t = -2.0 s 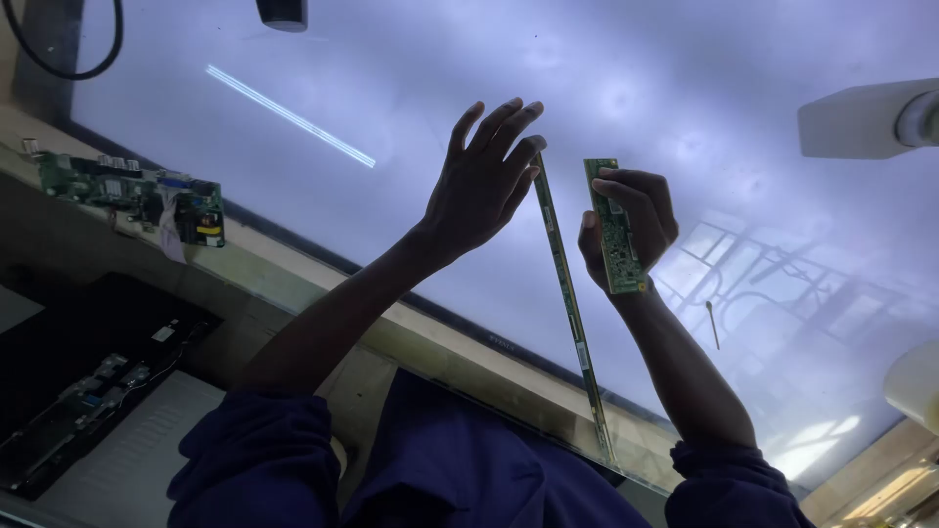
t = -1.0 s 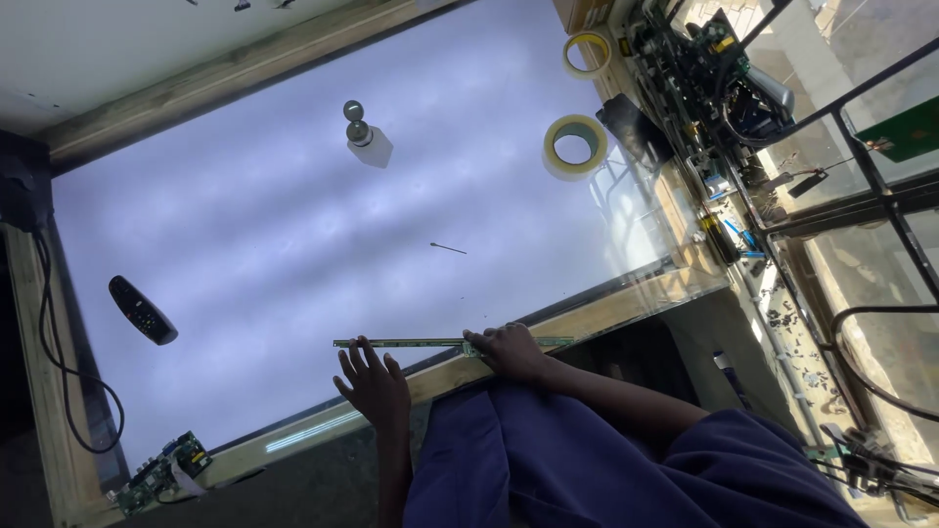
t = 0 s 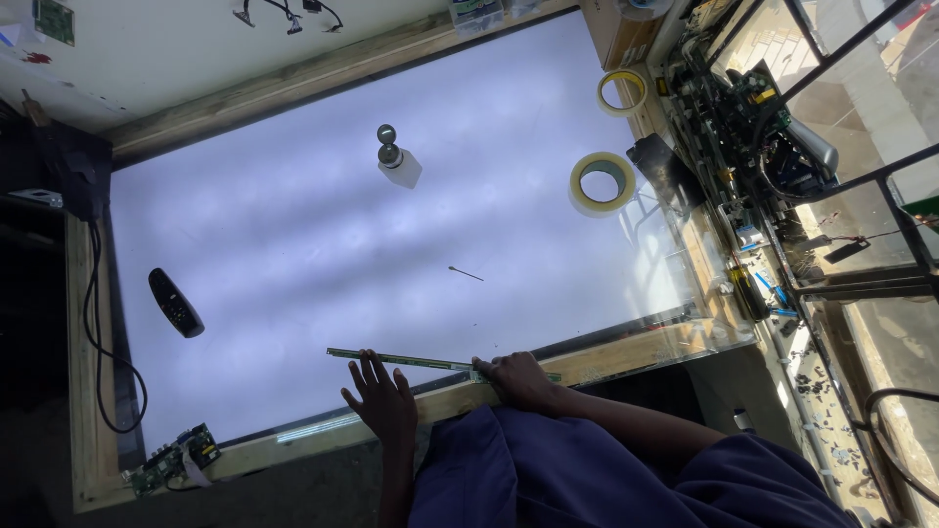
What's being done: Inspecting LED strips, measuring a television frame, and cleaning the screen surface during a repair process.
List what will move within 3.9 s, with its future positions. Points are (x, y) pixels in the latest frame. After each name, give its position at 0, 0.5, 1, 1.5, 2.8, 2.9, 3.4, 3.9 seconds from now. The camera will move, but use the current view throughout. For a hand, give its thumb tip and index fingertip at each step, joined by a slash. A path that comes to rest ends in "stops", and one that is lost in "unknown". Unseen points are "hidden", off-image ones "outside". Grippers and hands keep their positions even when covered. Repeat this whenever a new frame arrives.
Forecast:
long narrow green circuit strip: (445, 365) (442, 362) (441, 360) (453, 359) (431, 456) (427, 456) (402, 497) (418, 472)
small green circuit board: (480, 371) (481, 369) (474, 361) (477, 356) (546, 425) (542, 429) (533, 453) (542, 438)
left hand: (396, 371)/(368, 351) (334, 355)/(322, 346) (369, 359)/(352, 346) (351, 367)/(367, 355) (252, 520)/(277, 495) (271, 487)/(274, 500) outside (239, 495)/(232, 525)
right hand: (498, 379)/(473, 358) (498, 377)/(480, 361) (488, 373)/(489, 361) (474, 371)/(480, 375) (521, 443)/(527, 438) (516, 445)/(520, 437) (511, 481)/(519, 474) (519, 460)/(528, 454)

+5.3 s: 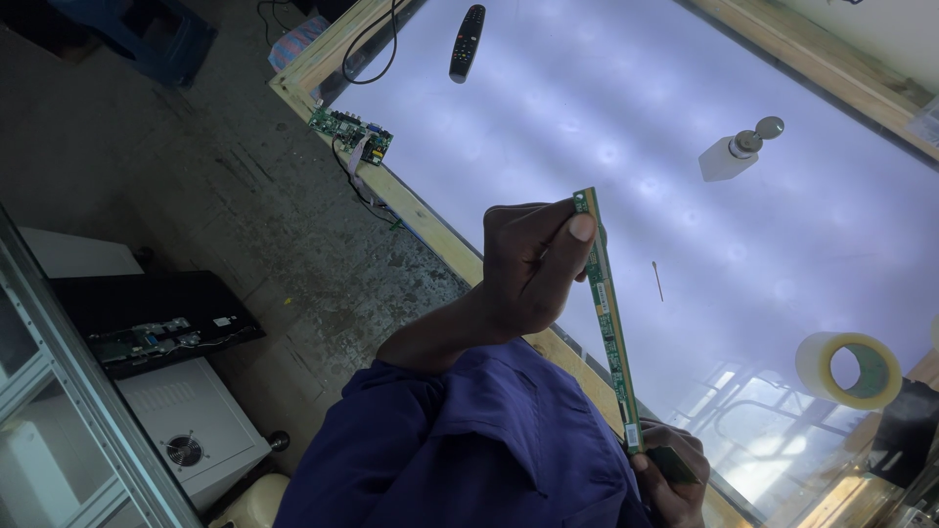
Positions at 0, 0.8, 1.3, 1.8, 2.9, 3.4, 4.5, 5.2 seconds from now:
long narrow green circuit strip: (621, 381) (620, 380) (627, 371) (641, 318) (617, 205) (637, 224) (614, 207) (608, 207)
small green circuit board: (669, 463) (665, 455) (668, 455) (680, 433) (699, 452) (698, 424) (705, 432) (699, 438)
left hand: (585, 218)/(575, 268) (593, 236)/(572, 280) (614, 242)/(580, 277) (651, 287)/(627, 304) (650, 242)/(631, 267) (672, 264)/(629, 293) (649, 236)/(622, 268) (648, 233)/(617, 266)
right hand: (634, 454)/(634, 445) (631, 444)/(630, 444) (633, 445)/(633, 448) (642, 418)/(635, 416) (645, 457)/(632, 390) (647, 414)/(631, 424) (662, 430)/(630, 388) (656, 435)/(637, 396)

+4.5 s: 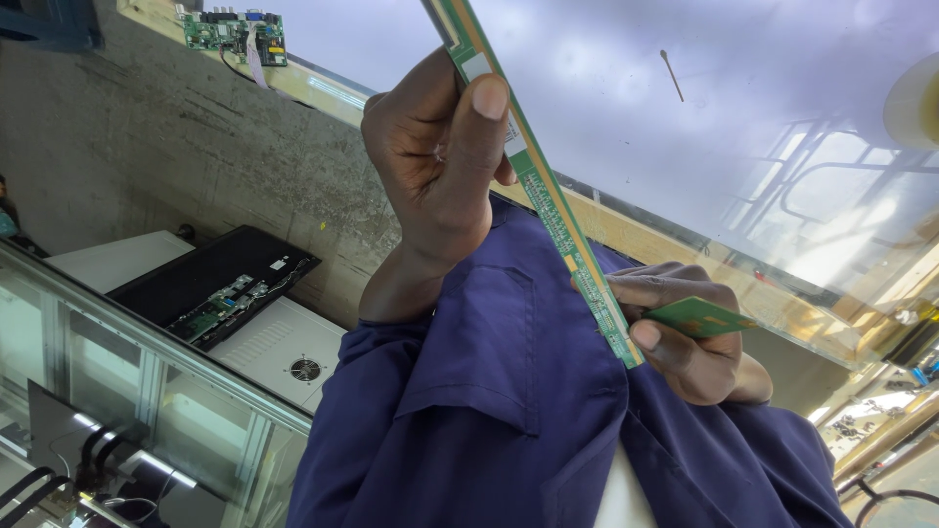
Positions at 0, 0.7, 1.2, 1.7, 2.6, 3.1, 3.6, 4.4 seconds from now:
long narrow green circuit strip: (468, 41) (465, 41) (461, 44) (461, 42) (438, 23) (413, 39) (436, 65) (429, 77)
small green circuit board: (695, 318) (696, 318) (688, 317) (690, 321) (665, 302) (659, 300) (665, 304) (654, 298)
left hand: (494, 96)/(502, 148) (493, 90)/(496, 146) (486, 104)/(502, 145) (489, 96)/(498, 147) (467, 106)/(485, 178) (386, 147)/(426, 191) (387, 177)/(415, 218) (383, 191)/(391, 223)
right hand: (638, 330)/(593, 283) (640, 326)/(609, 285) (630, 329)/(592, 280) (635, 332)/(599, 283) (604, 306)/(588, 272) (604, 308)/(584, 265) (610, 310)/(594, 273) (600, 304)/(583, 268)

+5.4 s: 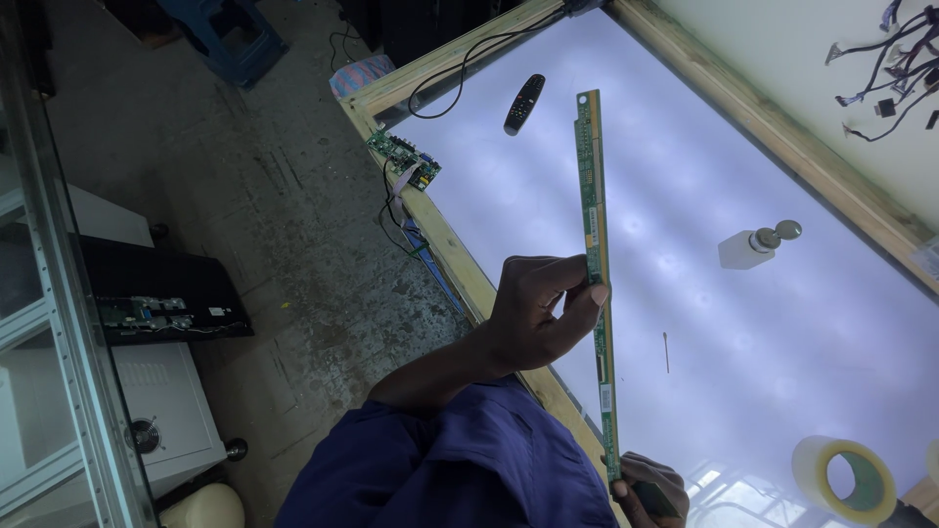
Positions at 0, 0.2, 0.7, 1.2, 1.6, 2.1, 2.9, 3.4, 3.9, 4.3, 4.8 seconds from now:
long narrow green circuit strip: (603, 334) (598, 351) (591, 366) (595, 370) (599, 340) (560, 328) (542, 274) stops
small green circuit board: (653, 500) (642, 498) (628, 494) (633, 494) (635, 473) (652, 427) (561, 289) (559, 283) (561, 280) (560, 279) (570, 278)
left hand: (603, 288)/(570, 308) (599, 289)/(566, 313) (591, 293)/(558, 317) (596, 306)/(562, 329) (599, 269)/(572, 291) (553, 288)/(534, 292) (548, 276)/(547, 253) stops
right hand: (615, 482)/(624, 461) (607, 481)/(598, 465) (596, 478)/(596, 479) (597, 477)/(601, 480) (607, 464)/(607, 473) (632, 420)/(648, 424) (555, 295)/(559, 279) (553, 288)/(557, 274) (555, 286)/(559, 271) (553, 284)/(557, 270) (556, 286)/(580, 268)

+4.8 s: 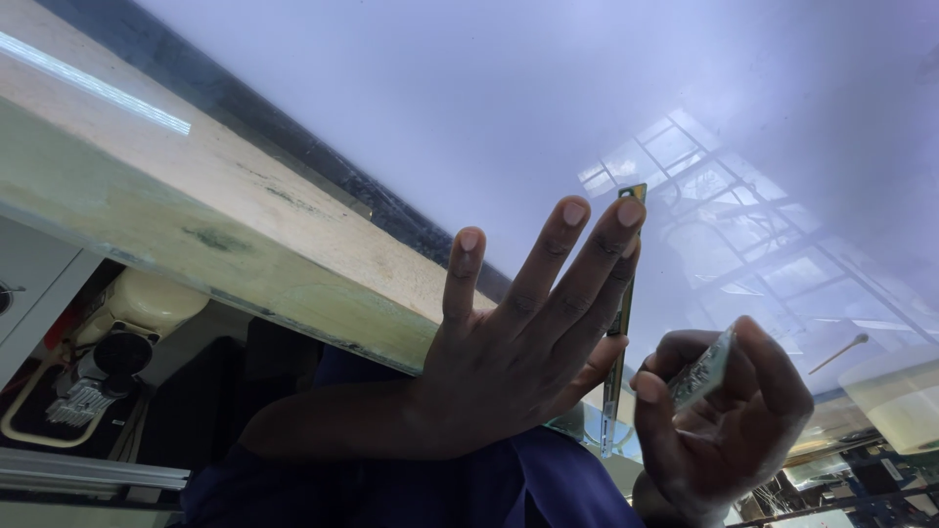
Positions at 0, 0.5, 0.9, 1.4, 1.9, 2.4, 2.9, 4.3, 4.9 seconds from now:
small green circuit board: (700, 375) (661, 338) (656, 332) stops
left hand: (634, 329)/(639, 227) (640, 324)/(636, 218) (641, 323)/(635, 216) (641, 330)/(634, 221) (639, 332)/(631, 224) (639, 333)/(634, 224) (635, 332)/(630, 226) (638, 353)/(627, 231) (641, 348)/(628, 227)
right hand: (641, 373)/(748, 330) (644, 341)/(717, 304) (627, 326)/(656, 300) stops

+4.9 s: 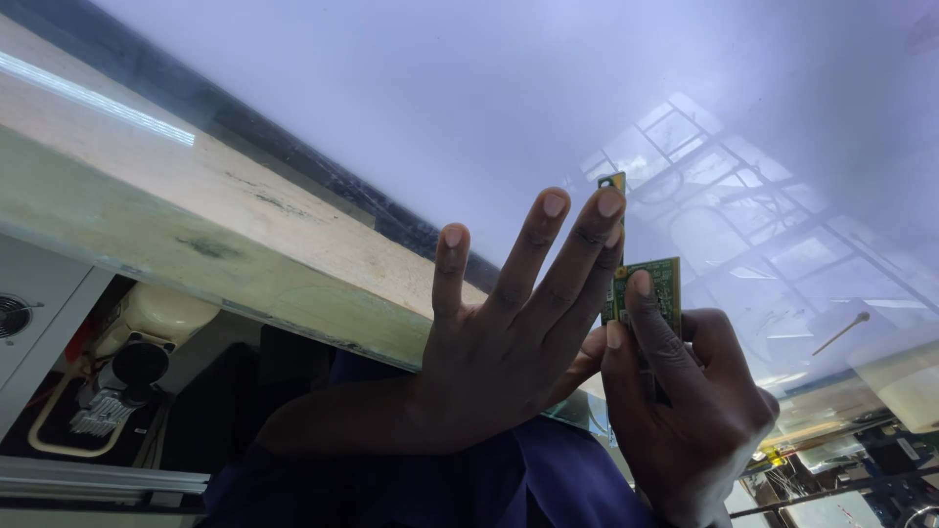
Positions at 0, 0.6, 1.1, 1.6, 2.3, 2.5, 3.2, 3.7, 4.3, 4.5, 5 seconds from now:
long narrow green circuit strip: (609, 317) (607, 317) (607, 309) (606, 307) (604, 304) (605, 303) (606, 301) (606, 303) (613, 302) (616, 294) (619, 303)
small green circuit board: (648, 321) (648, 322) (647, 309) (650, 306) (649, 309) (648, 309) (657, 277) (657, 277) (651, 316) (650, 301) (646, 323)
left hand: (636, 331)/(619, 213) (632, 331)/(615, 215) (625, 318)/(617, 213) (632, 319)/(597, 251) (630, 318)/(597, 247) (625, 317)/(600, 245) (631, 310)/(600, 242) (638, 317)/(593, 246) (635, 324)/(609, 245) (636, 309)/(603, 244) (640, 339)/(614, 246)
right hand: (624, 316)/(645, 280) (620, 316)/(645, 281) (624, 307)/(644, 270) (623, 301)/(645, 267) (624, 304)/(646, 270) (626, 307)/(644, 269) (624, 273)/(650, 238) (629, 274)/(655, 234) (630, 310)/(649, 276) (625, 299)/(651, 265) (622, 317)/(646, 290)

